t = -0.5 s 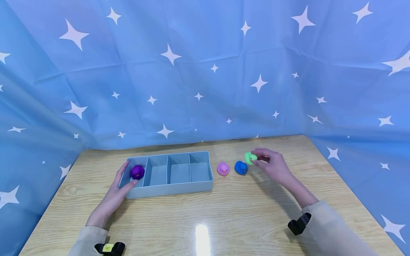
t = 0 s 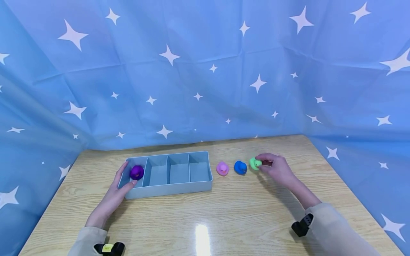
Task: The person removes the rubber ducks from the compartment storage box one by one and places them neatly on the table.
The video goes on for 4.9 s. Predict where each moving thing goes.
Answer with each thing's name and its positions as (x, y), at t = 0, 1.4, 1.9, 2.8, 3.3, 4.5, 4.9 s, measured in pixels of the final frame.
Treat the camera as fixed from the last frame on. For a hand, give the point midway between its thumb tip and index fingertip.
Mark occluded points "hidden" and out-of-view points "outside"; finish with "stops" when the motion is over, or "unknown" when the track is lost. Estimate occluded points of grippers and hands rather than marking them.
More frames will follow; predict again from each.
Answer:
right hand: (262, 163) (262, 165) (261, 157) (229, 151) (218, 156) (211, 160) (206, 160)

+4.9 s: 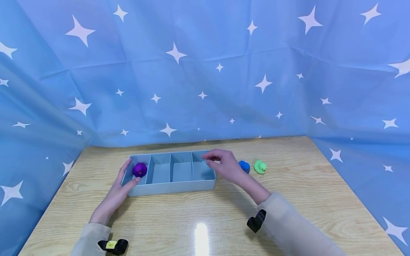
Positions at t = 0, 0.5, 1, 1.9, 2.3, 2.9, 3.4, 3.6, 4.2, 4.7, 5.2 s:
right hand: (209, 160) (204, 162) (200, 164) (187, 164) (186, 164) (172, 164) (158, 165) (148, 167) (132, 170) (135, 172) (141, 169)

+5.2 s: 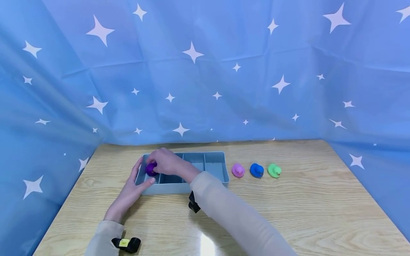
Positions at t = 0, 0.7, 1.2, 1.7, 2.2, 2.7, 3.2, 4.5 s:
purple rubber duck: (152, 169) (150, 172) (150, 173) (148, 172) (149, 164) (171, 157) (215, 154) (281, 158)
right hand: (153, 168) (152, 174) (150, 175) (149, 174) (151, 163) (174, 158) (219, 154) (289, 157)

